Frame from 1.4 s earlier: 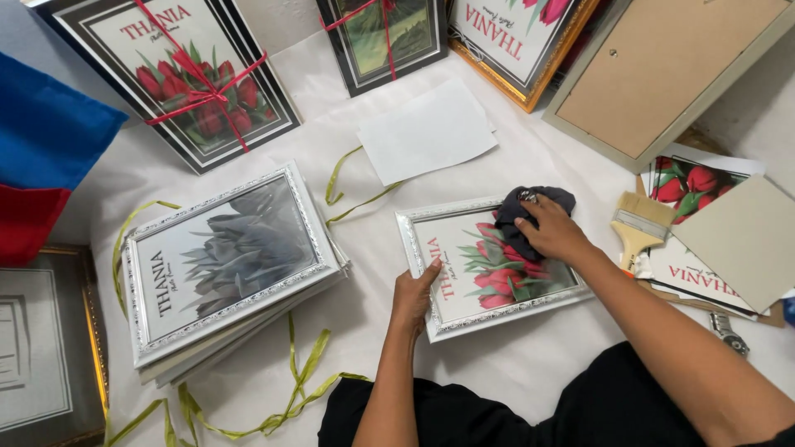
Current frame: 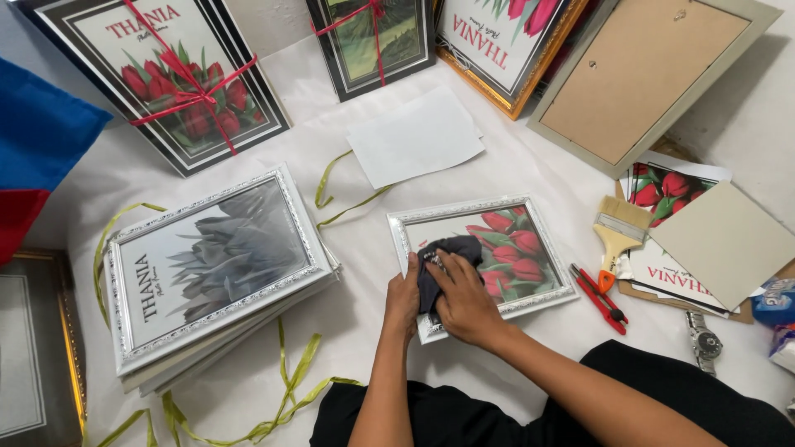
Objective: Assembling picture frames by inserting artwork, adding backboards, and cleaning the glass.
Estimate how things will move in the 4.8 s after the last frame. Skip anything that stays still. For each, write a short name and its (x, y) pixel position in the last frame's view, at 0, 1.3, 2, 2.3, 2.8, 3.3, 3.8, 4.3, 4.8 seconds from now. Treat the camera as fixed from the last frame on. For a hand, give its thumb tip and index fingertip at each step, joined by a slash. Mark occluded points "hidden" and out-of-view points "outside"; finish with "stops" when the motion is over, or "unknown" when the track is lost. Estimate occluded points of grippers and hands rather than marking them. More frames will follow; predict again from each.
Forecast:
dark gray cleaning cloth: (445, 264) (443, 279) (531, 234) (541, 306) (451, 249) (525, 243) (540, 390) stops
left hand: (412, 253)/(425, 277) (404, 248)/(429, 272) (426, 266)/(424, 273) (420, 261)/(424, 272) (413, 255)/(422, 275) (422, 265)/(422, 273) (416, 263)/(416, 271) (400, 270)/(407, 273) (339, 252)/(389, 243)
right hand: (444, 294)/(428, 265) (441, 308)/(428, 277) (526, 255)/(515, 229) (535, 318)/(529, 289) (443, 263)/(443, 233) (527, 259)/(509, 236) (532, 308)/(538, 322) (582, 255)/(571, 245) (585, 257)/(572, 252)

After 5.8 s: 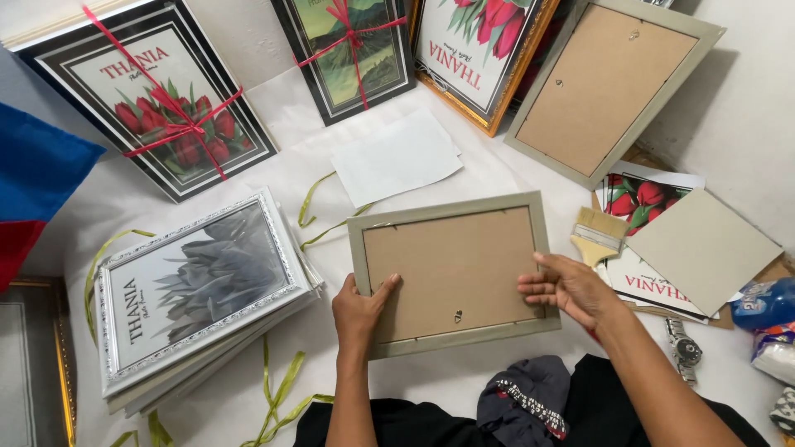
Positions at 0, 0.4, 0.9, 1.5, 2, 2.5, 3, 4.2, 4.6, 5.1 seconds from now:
silver picture frame with red tulip print: (452, 273) (455, 288) stops
dark gray cleaning cloth: (524, 397) (524, 397) (524, 397) (525, 395) (449, 368) (471, 312) (466, 286) (414, 307) (525, 327) (532, 391)
left hand: (404, 275)/(376, 291) (392, 287)/(381, 298) (393, 291)/(384, 294) (389, 287)/(373, 289) (375, 268)/(387, 290) (396, 296)/(384, 287) (395, 296)/(385, 289) (393, 296)/(382, 289) (395, 296)/(384, 289) (397, 286)/(387, 286)
right hand: (540, 255)/(539, 267) (516, 284)/(523, 285) (512, 313)/(534, 292) (455, 403)/(463, 387) (455, 371)/(448, 341) (486, 301)/(480, 283) (442, 291)/(440, 263) (418, 332)/(407, 307) (508, 324)/(509, 310) (513, 352)/(536, 329)

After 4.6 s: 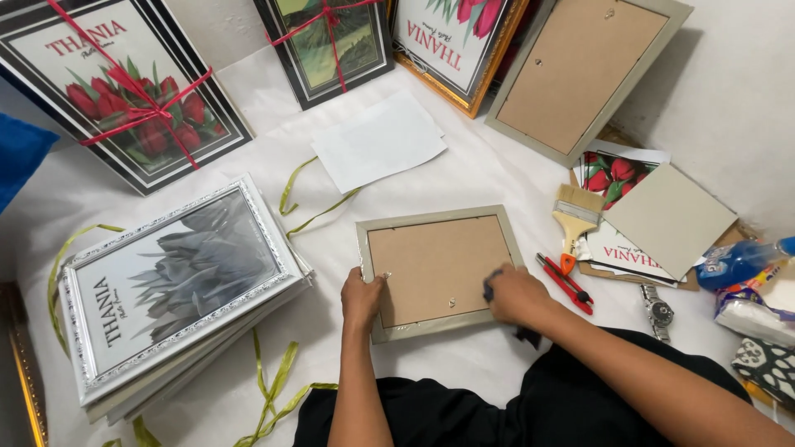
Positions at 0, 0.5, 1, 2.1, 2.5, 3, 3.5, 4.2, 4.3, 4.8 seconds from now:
silver picture frame with red tulip print: (441, 269) (442, 271) (450, 274) (565, 223) (608, 200) (602, 104) (557, 97) (561, 91) stops
dark gray cleaning cloth: (509, 304) (518, 365) (524, 354) stops
left hand: (382, 281)/(370, 275) (385, 270)/(374, 271) (377, 263)/(377, 270) (397, 267)/(425, 245) (401, 268)/(421, 248) (397, 266)/(415, 249) (404, 257)/(412, 247) (404, 255)/(411, 253) stops
right hand: (494, 302)/(493, 289) (500, 329)/(520, 305) (509, 334)/(515, 329) (591, 229)/(604, 202) (671, 182)/(670, 154) (669, 77)/(673, 39) (605, 68)/(593, 45) (616, 32)/(621, 21) (618, 30)/(623, 16) (528, 116)/(535, 65)

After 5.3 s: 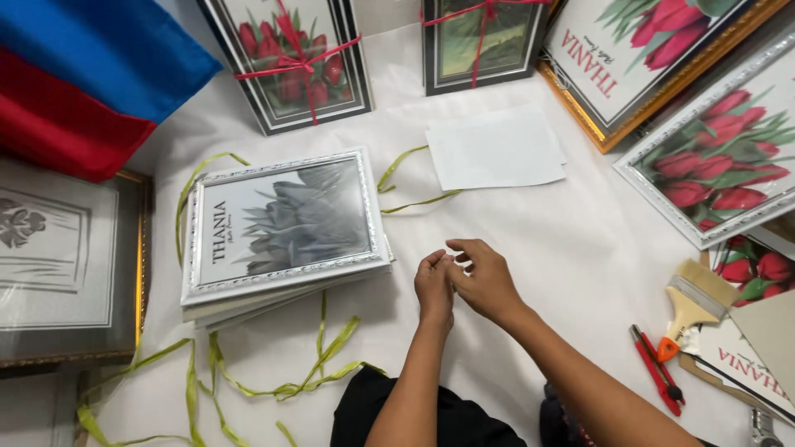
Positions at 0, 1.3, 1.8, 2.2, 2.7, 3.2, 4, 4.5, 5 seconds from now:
silver picture frame with gray tulip print: (286, 223) (295, 218) (400, 233) (579, 287) (512, 288) (519, 295) (522, 295) (525, 284) (526, 290)
dark gray cleaning cloth: (562, 420) (562, 420) (562, 420) (562, 420) (562, 420) (562, 420) (562, 420) (574, 401) (585, 366)
left hand: (449, 257)/(444, 253) (415, 257)/(416, 248) (411, 257)/(422, 255) (433, 251)/(464, 256) (443, 257)/(429, 260) (474, 277)/(447, 271) (460, 291)/(426, 268) (460, 316)/(429, 292) (445, 350)/(433, 284)
right hand: (444, 262)/(446, 243) (368, 223)/(369, 212) (541, 255)/(526, 232) (702, 337)/(684, 313) (588, 315)/(595, 305) (592, 322)/(608, 302) (587, 317)/(613, 307) (555, 385)/(587, 358) (605, 359)/(600, 343)

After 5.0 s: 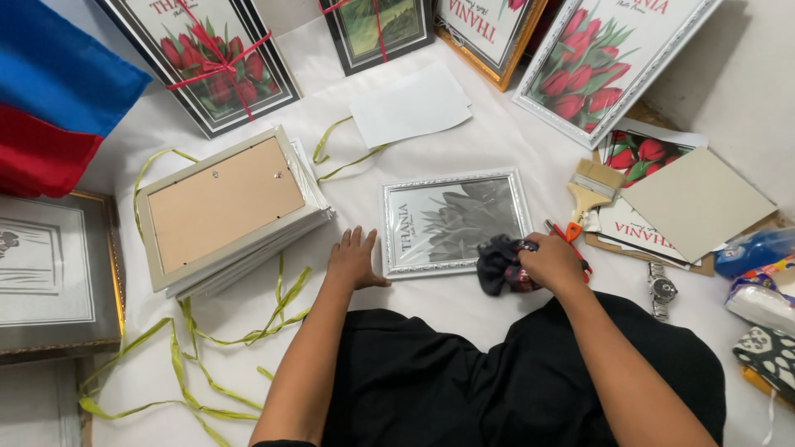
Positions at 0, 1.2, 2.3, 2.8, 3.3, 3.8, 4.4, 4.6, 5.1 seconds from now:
dark gray cleaning cloth: (506, 264) (499, 252) (498, 188) (505, 250) (429, 232) (444, 217) (466, 186) (504, 188) (498, 254)
left hand: (391, 284)/(373, 232) (409, 271)/(376, 231) stops
right hand: (524, 257)/(522, 248) (511, 266)/(507, 248) (515, 186)/(507, 172) (520, 256)/(515, 253) (438, 246)/(422, 229) (444, 241)/(437, 217) (465, 188)/(456, 175) (511, 189)/(500, 173) (498, 271)/(487, 249)

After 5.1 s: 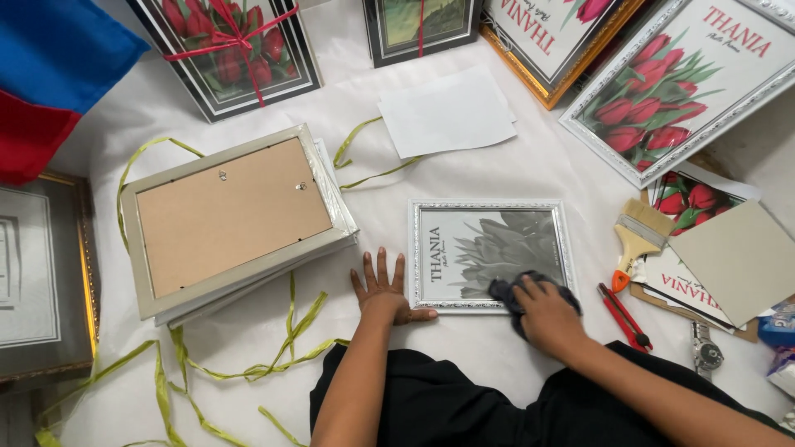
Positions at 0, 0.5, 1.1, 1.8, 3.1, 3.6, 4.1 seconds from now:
dark gray cleaning cloth: (532, 298) (433, 232) (546, 246) (462, 283) (606, 322) (623, 322) (623, 322)
left hand: (438, 311)/(399, 256) (438, 309)/(400, 256) (437, 311)/(399, 256) (423, 306)/(399, 254) (443, 312)/(397, 256) (441, 261)/(406, 257) (440, 248)/(403, 255)
right hand: (529, 316)/(516, 288) (432, 239)/(415, 218) (552, 253)/(534, 229) (444, 303)/(420, 274) (611, 300)/(600, 266) (559, 260)/(576, 248) (557, 263)/(568, 257)

